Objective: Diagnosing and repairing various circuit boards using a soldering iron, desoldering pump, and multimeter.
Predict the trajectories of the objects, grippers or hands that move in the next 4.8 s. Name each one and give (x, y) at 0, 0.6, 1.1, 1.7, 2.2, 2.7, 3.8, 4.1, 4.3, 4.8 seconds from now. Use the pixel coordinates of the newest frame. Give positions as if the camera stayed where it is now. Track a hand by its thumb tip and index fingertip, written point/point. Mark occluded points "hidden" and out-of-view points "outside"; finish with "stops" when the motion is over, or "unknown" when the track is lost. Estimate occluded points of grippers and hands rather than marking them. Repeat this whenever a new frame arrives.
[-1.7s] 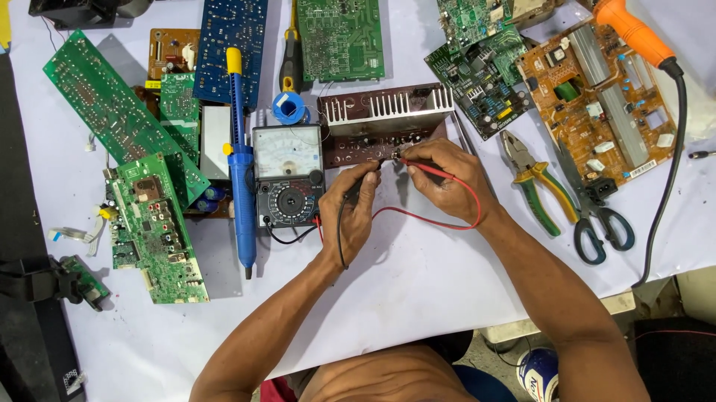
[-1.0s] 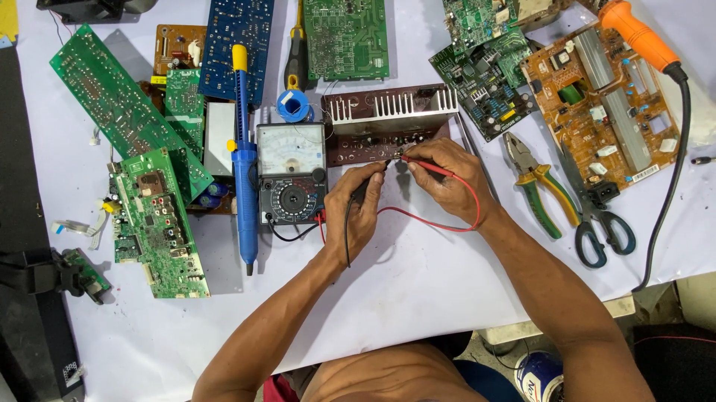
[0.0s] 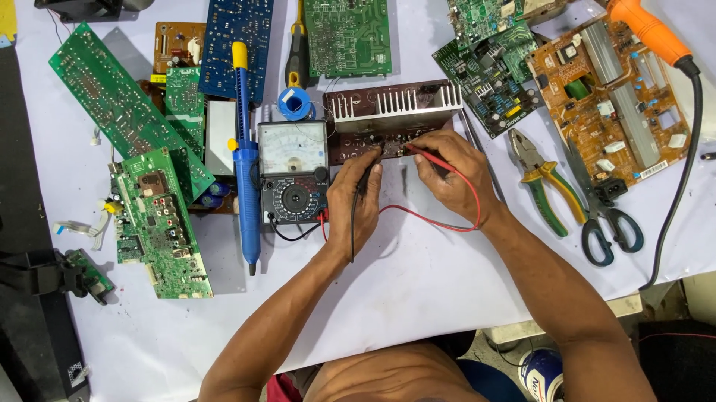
black multimeter probe: (365, 176) (372, 181) (378, 175) (379, 174) (381, 173) (379, 175) (395, 180) (411, 173) (412, 175) (411, 179)
left hand: (376, 165)/(379, 151) (385, 171)/(390, 155) (396, 162)/(399, 148) (396, 162)/(399, 148) (397, 163)/(400, 147) (396, 164)/(400, 148) (405, 169)/(406, 155) (412, 174)/(411, 157) stops

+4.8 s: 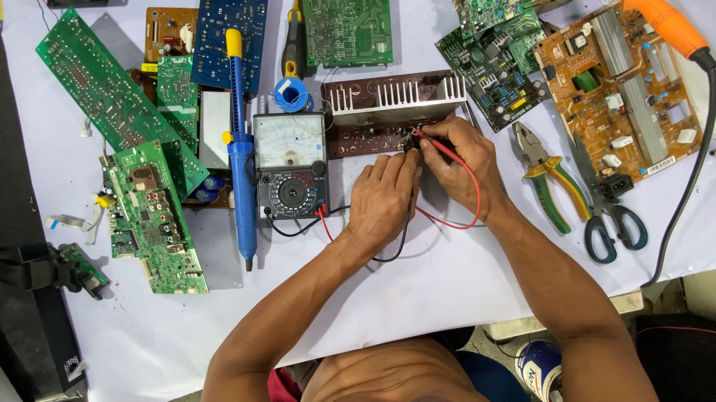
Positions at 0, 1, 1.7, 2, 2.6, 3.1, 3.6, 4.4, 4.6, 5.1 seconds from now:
red multimeter probe: (441, 146) (442, 147) (437, 148) (455, 143) (448, 143) (441, 147) stops
black multimeter probe: (415, 174) (411, 175) (409, 177) (405, 179) (405, 179) (405, 178) (408, 177) (392, 182) (374, 176) (377, 179)
left hand: (416, 169)/(416, 152) (414, 169)/(415, 153) (415, 169)/(415, 152) (412, 169)/(415, 149) (411, 165)/(413, 148) (411, 165)/(411, 148) (411, 167)/(412, 149) (398, 173)/(402, 156) (383, 161)/(385, 145) (387, 162)/(389, 147)
right hand: (423, 140)/(425, 132) (423, 140)/(426, 131) (420, 140)/(419, 133) (438, 134)/(439, 126) (430, 137)/(431, 129) (421, 141)/(421, 131) (426, 142)/(421, 128) (427, 141)/(423, 128) (420, 148)/(419, 138) (426, 146)/(421, 136)

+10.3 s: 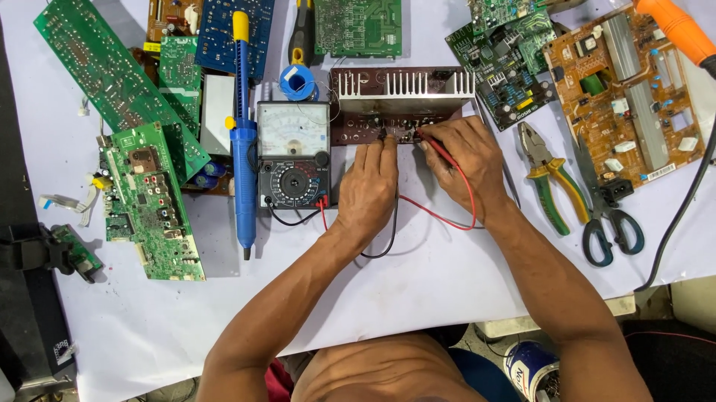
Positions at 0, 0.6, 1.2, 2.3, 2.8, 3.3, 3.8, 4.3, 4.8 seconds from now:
brown and green circuit board with finned heatsink: (401, 105) (401, 105) (401, 105) (397, 111) (400, 108) (395, 119) (387, 105) (388, 101) (394, 133)
red multimeter probe: (440, 150) (449, 147) (454, 147) (465, 61) (461, 89) (457, 119) (457, 138) (452, 127) (443, 153)
black multimeter probe: (393, 163) (381, 170) (396, 170) (403, 182) (370, 191) (370, 171) (353, 173) (370, 167) (373, 159)
left hand: (387, 154)/(390, 138) (391, 159)/(396, 149) (409, 157)/(414, 147) (414, 184)/(417, 170) (387, 176)/(390, 156) (386, 157)/(389, 137) (371, 154)/(377, 132) (391, 150)/(393, 132) (393, 146)/(395, 128)
right hand: (422, 140)/(422, 131) (432, 142)/(429, 132) (437, 139)/(437, 131) (429, 100)/(446, 93) (453, 100)/(444, 114) (466, 129)/(432, 130) (427, 129)/(424, 129) (438, 127)/(433, 95) (420, 140)/(420, 128)

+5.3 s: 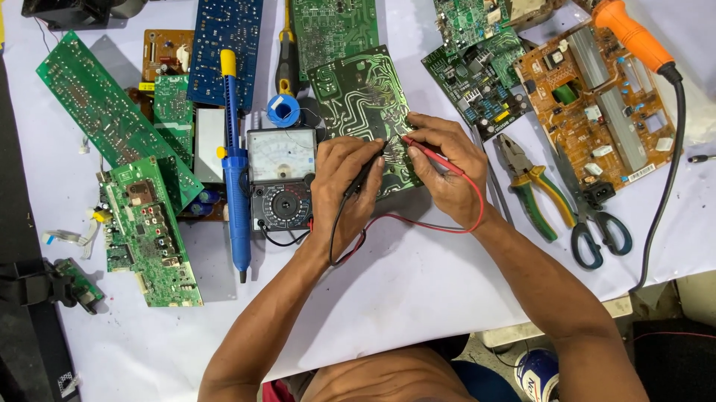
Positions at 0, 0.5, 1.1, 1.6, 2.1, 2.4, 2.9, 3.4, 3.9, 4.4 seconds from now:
red multimeter probe: (432, 155) (432, 156) (433, 150) (445, 140) (443, 146) (445, 148) (441, 148) (443, 147) (446, 143) (461, 138)
black multimeter probe: (362, 173) (361, 169) (361, 176) (361, 181) (361, 182) (360, 182) (362, 183) (363, 182) (363, 184) (368, 188)
left hand: (380, 158)/(382, 141) (380, 155)/(383, 140) (378, 162)/(381, 147) (379, 167)/(383, 154) (377, 167)/(381, 154) (377, 166)/(384, 153) (380, 169)/(383, 157) (380, 170)/(383, 157) (380, 172)/(387, 159) (388, 177)/(395, 164)
right hand: (411, 147)/(411, 134) (408, 147)/(409, 134) (409, 144)/(407, 136) (417, 133)/(415, 127) (414, 142)/(412, 134) (417, 148)/(415, 142) (412, 145)/(409, 138) (415, 147)/(413, 140) (417, 144)/(414, 137) (430, 149)/(427, 143)

